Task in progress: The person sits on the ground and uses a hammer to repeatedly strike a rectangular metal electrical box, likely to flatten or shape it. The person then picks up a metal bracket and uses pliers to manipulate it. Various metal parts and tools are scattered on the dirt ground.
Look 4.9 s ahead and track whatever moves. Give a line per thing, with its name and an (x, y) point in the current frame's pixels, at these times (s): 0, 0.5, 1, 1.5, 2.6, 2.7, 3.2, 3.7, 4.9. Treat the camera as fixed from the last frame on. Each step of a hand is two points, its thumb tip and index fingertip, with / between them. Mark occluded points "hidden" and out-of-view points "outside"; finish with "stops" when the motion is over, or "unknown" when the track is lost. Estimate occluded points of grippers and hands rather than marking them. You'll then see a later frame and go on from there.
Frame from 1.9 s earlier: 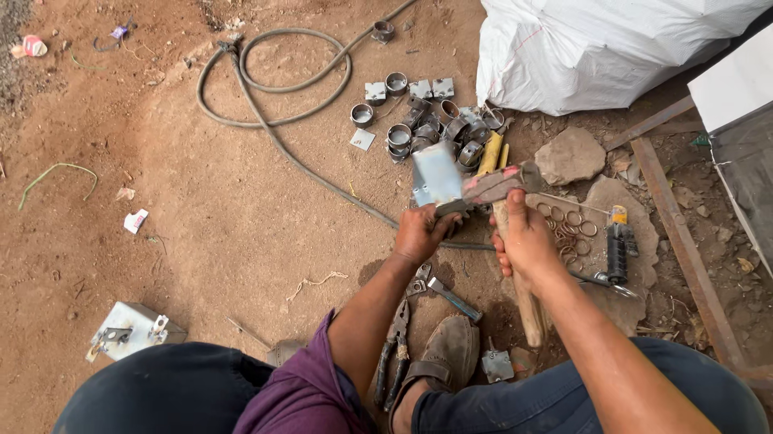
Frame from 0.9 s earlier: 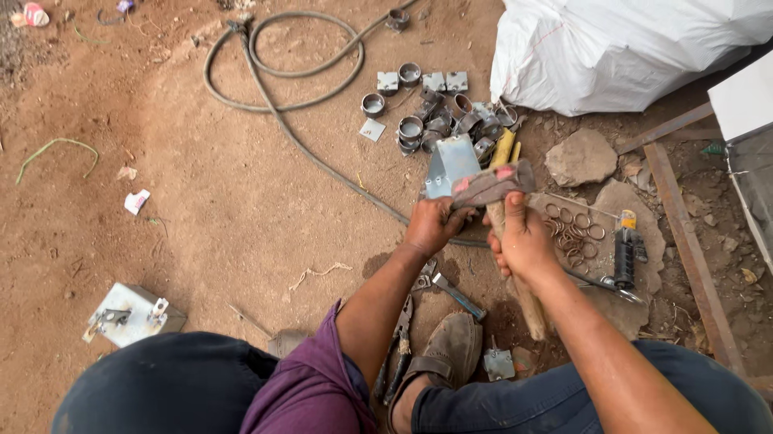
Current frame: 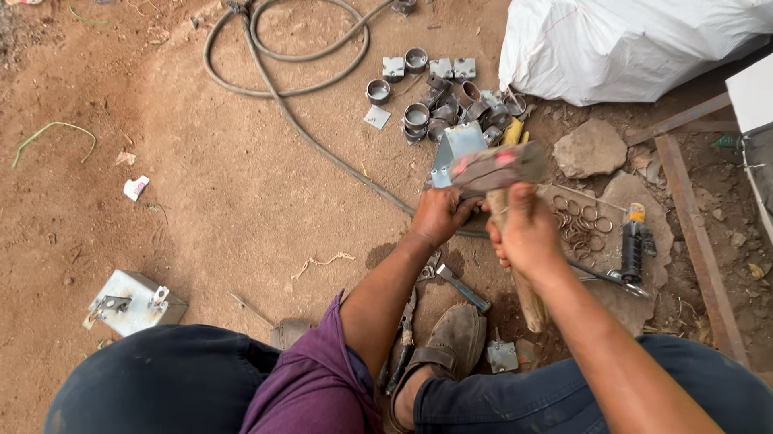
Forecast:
rectangular metal box: (458, 154) (456, 157) (459, 160) (463, 152) (447, 178) (446, 179) (447, 180) (449, 181) (444, 170)
wooden-handled hammer: (507, 217) (497, 226) (527, 214) (536, 209) (528, 208) (519, 206) (535, 200) (526, 192) (556, 200)
left hand: (475, 204)/(467, 202) (470, 203)/(469, 197) (476, 204)/(469, 201) (477, 168)/(464, 154) (466, 144)/(461, 144) (467, 147)/(455, 154) (467, 144)/(455, 151) (472, 148)/(462, 154) (443, 210)/(439, 209)
right hand: (525, 184)/(491, 215) (499, 190)/(481, 221) (532, 177)/(510, 205) (532, 172)/(518, 200) (508, 189)/(509, 203) (504, 189)/(504, 205) (519, 186)/(511, 192) (516, 175)/(515, 180) (556, 163)/(539, 186)

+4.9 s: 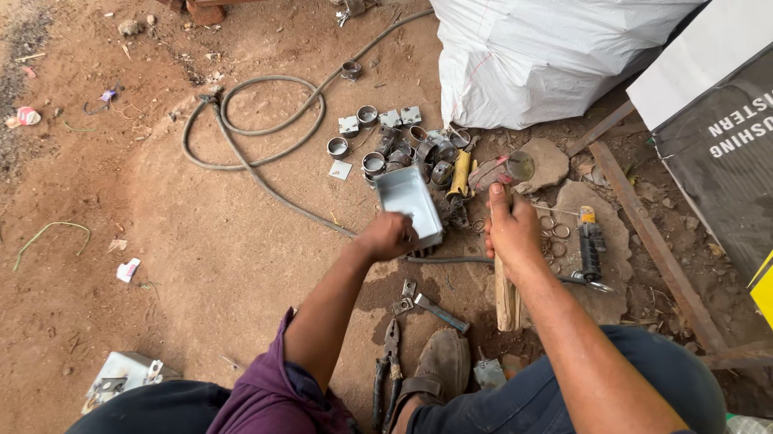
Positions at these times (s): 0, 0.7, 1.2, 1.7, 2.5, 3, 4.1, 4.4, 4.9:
rectangular metal box: (408, 206) (408, 204) (423, 207) (426, 208) (423, 212) (426, 214) (437, 212) (444, 210) (400, 207)
wooden-handled hammer: (504, 219) (501, 217) (501, 217) (502, 227) (490, 215) (484, 217) (455, 210) (465, 188) (489, 206)
left hand: (414, 243)/(410, 243) (388, 189)/(384, 176) (397, 199)/(398, 181) (398, 199)/(398, 180) (396, 206)/(395, 181) (401, 210)/(398, 184) (418, 217)/(411, 194) (420, 218)/(412, 191) (415, 201)/(425, 185)
right hand: (495, 187)/(488, 209) (488, 192)/(484, 212) (487, 203)/(484, 221) (484, 212)/(491, 223) (476, 200)/(480, 216) (463, 197)/(481, 205) (431, 199)/(446, 213) (444, 176)/(453, 193) (472, 189)/(479, 205)

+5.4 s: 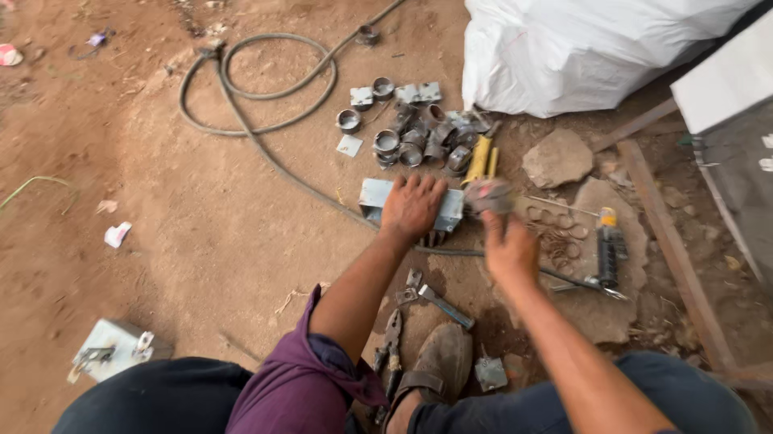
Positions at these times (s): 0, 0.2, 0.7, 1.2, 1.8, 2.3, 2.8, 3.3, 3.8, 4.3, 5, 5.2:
rectangular metal box: (411, 205) (413, 202) (413, 203) (412, 203) (406, 207) (408, 202) (407, 203) (408, 178) (413, 191) (415, 179) (416, 196) (418, 194)
wooden-handled hammer: (499, 229) (501, 234) (502, 215) (499, 214) (515, 226) (491, 228) (483, 215) (510, 220) (512, 224) (521, 211) (492, 222) (494, 217)
left hand: (434, 195)/(441, 181) (435, 196)/(442, 184) (434, 196)/(439, 186) (435, 205)/(443, 185) (436, 177)/(427, 165) (435, 178)/(426, 188) (436, 179)/(425, 191) (428, 206)/(438, 205) (431, 177)/(439, 147) (422, 169)/(443, 155) (432, 186)/(438, 175) (433, 187)/(440, 177)
right hand: (489, 210)/(494, 226) (486, 215)/(492, 239) (486, 198)/(494, 199) (489, 190)/(491, 204) (504, 194)/(501, 217) (474, 209)/(486, 214) (471, 197)/(484, 204) (503, 185)/(496, 209) (507, 193)/(498, 217) (514, 186)/(504, 203) (481, 208)/(488, 213) (480, 199)/(488, 211)

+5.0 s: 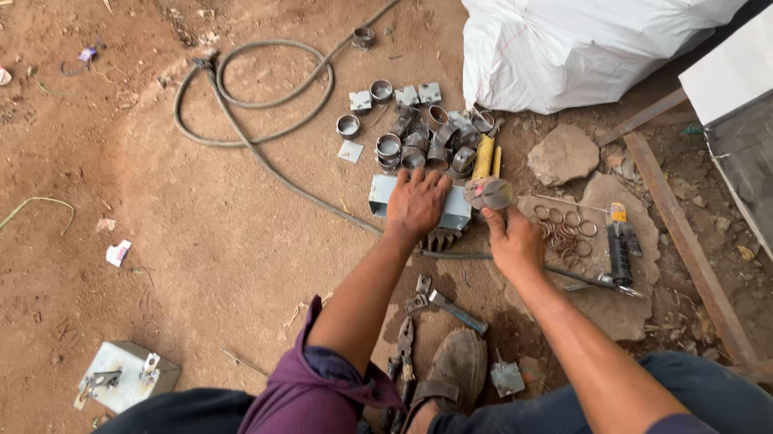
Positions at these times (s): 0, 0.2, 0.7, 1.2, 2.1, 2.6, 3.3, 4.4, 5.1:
rectangular metal box: (420, 203) (421, 199) (421, 200) (419, 219) (336, 308) (322, 317) stops
wooden-handled hammer: (501, 225) (503, 221) (517, 225) (517, 245) (490, 316) stops
left hand: (436, 190)/(441, 178) (437, 191)/(444, 180) (440, 191)/(442, 183) (432, 193)/(441, 178) (337, 252)/(333, 263) (128, 185)/(144, 178) (193, 286)/(195, 277) (252, 305)/(256, 295) (278, 317)/(280, 285)
right hand: (488, 210)/(496, 214) (487, 201)/(496, 212) (506, 207)/(505, 220) (502, 229)/(509, 242) (354, 297)/(348, 276) outside outside outside (367, 282)/(356, 236)

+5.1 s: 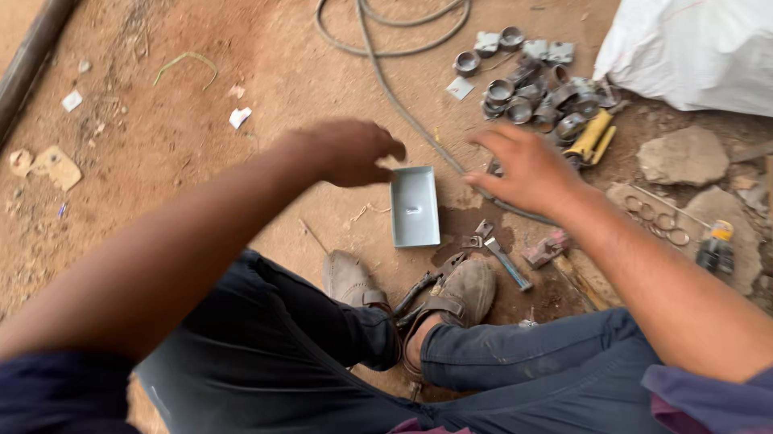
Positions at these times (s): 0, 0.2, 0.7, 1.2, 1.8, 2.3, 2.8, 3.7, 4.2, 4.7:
rectangular metal box: (414, 207) (414, 207) (418, 208) (471, 156) (542, 161) stops
wooden-handled hammer: (565, 266) (565, 266) (565, 266) (565, 266) (565, 266) (565, 266) (565, 266) (592, 277) (591, 281) (659, 214)
metal chisel: (507, 264) (507, 264) (507, 264) (507, 264) (507, 264) (507, 264) (513, 269) (558, 114) (552, 128) (558, 131)
left hand: (390, 179)/(398, 158) (313, 158)/(321, 127) (243, 175)/(263, 151) (261, 192)/(267, 168) (267, 197)/(269, 181) (392, 185)/(400, 158) (418, 188)/(430, 165) (568, 125)/(561, 113) (560, 150)/(555, 129) (561, 155)/(556, 141)
right hand: (470, 183)/(475, 141) (500, 213)/(500, 190) (439, 220)/(456, 209) (504, 165)/(506, 148) (569, 169)/(584, 182) (517, 301)/(524, 274) (519, 299)/(532, 286) (598, 280)/(621, 279) (592, 298)/(610, 292) (652, 208)/(641, 246)

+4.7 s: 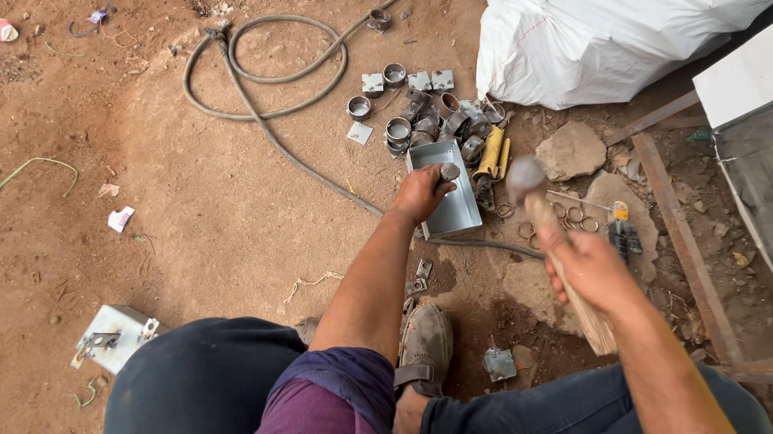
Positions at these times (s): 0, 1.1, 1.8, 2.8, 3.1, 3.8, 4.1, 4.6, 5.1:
wooden-handled hammer: (552, 235) (510, 304) (513, 316) stops
metal chisel: (447, 176) (354, 219) (379, 297) (379, 297) (379, 297) (379, 297) (379, 297) (379, 297) hidden
metal bracket with ring: (615, 298) (615, 298) (615, 298) (615, 298) (615, 298) (615, 298) (615, 298) (597, 301) (685, 280)
left hand: (454, 187)/(445, 175) (366, 217)/(352, 217) unknown
right hand: (544, 230)/(546, 263) (509, 317)/(522, 297) (457, 293)/(461, 275) unknown

